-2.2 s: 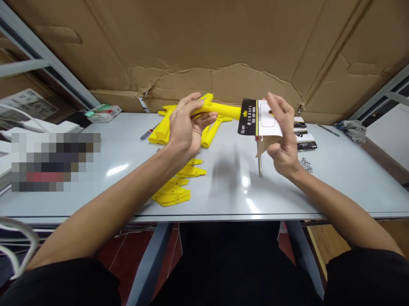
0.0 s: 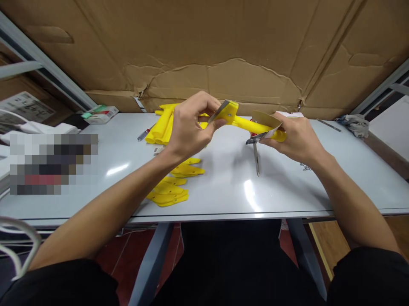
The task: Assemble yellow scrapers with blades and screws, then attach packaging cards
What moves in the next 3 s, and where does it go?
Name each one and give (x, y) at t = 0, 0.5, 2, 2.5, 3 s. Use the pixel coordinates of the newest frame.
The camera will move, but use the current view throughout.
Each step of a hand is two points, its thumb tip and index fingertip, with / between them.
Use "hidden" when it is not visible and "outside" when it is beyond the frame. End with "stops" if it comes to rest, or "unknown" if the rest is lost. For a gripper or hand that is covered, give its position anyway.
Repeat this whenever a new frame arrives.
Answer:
assembled yellow scraper with blade: (247, 124) (249, 132) (323, 128) (329, 143) hidden
black and white packaging card: (264, 128) (260, 132) (314, 124) (313, 123) (315, 120)
left hand: (230, 120)/(225, 118) (238, 133)/(224, 130) (223, 126)/(222, 118) (220, 118)/(214, 112) (180, 105)/(169, 105)
right hand: (257, 143)/(265, 126) (249, 143)/(255, 120) (315, 126)/(321, 123) (312, 128)/(316, 123) (288, 124)/(292, 114)

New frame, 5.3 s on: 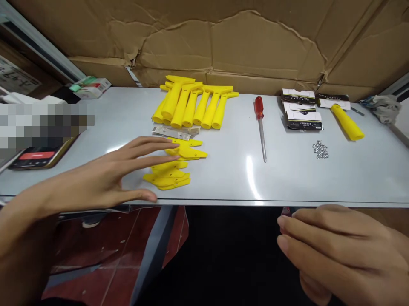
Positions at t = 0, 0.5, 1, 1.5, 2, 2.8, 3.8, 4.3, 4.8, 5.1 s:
yellow T-shaped scraper handle: (174, 95) (174, 95) (174, 95) (174, 95) (175, 94) (252, 157) (248, 166) (228, 146) (245, 145) (245, 149)
red-handled screwdriver: (261, 128) (261, 128) (261, 128) (261, 128) (261, 128) (261, 128) (261, 128) (264, 129) (274, 126) (273, 133)
left hand: (161, 188)/(181, 158) (168, 182)/(182, 153) (159, 181)/(170, 170) (167, 183)/(177, 150) (189, 101)/(170, 89) (241, 176)/(259, 158) (239, 172)/(247, 162) (221, 154)/(233, 139) (256, 146)/(251, 139) (201, 93)/(200, 96)

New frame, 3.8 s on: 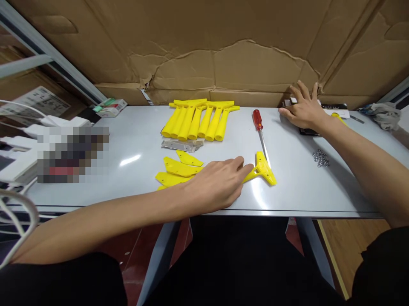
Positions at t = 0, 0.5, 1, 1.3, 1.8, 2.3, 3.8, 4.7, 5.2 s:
yellow T-shaped scraper handle: (249, 175) (229, 156) (246, 154) (246, 159) stops
bunch of yellow scraper handles: (197, 121) (197, 121) (197, 121) (201, 119) (205, 119) (201, 118) (198, 113) (194, 113) (195, 117)
red-handled screwdriver: (261, 138) (264, 139) (272, 136) (258, 131) stops
left hand: (240, 181)/(248, 171) (223, 164)/(234, 150) (256, 155)/(252, 149) (205, 109)/(203, 111) (219, 112)/(214, 103) (197, 116)/(192, 107) (213, 121)/(207, 117) (203, 109)/(187, 104) (187, 104)/(187, 108)
right hand: (279, 111)/(283, 111) (261, 138)/(259, 133) (269, 123)/(262, 122) (229, 126)/(224, 117) (223, 121)/(225, 116) (218, 121)/(215, 109) (224, 106)/(219, 99) (204, 115)/(208, 112) (207, 111)/(210, 108)

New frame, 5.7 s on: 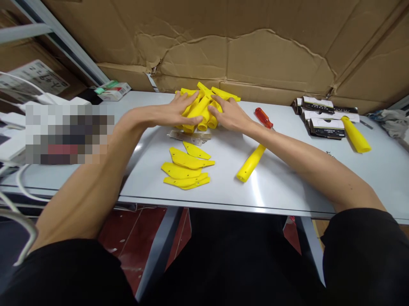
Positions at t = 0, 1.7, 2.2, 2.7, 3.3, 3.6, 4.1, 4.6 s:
yellow T-shaped scraper handle: (254, 157) (254, 157) (254, 157) (252, 154) (243, 135) (246, 139) (247, 142) (246, 143)
steel scraper blade: hidden hidden (246, 109) (308, 104) (287, 125) (283, 132) (280, 135) (295, 137)
left hand: (203, 127)/(202, 95) (185, 88)/(175, 73) (208, 85)/(204, 81) (265, 145)/(267, 127) (250, 140)/(265, 124) (252, 144)/(266, 132) (253, 145)/(266, 137) (254, 146)/(265, 136)

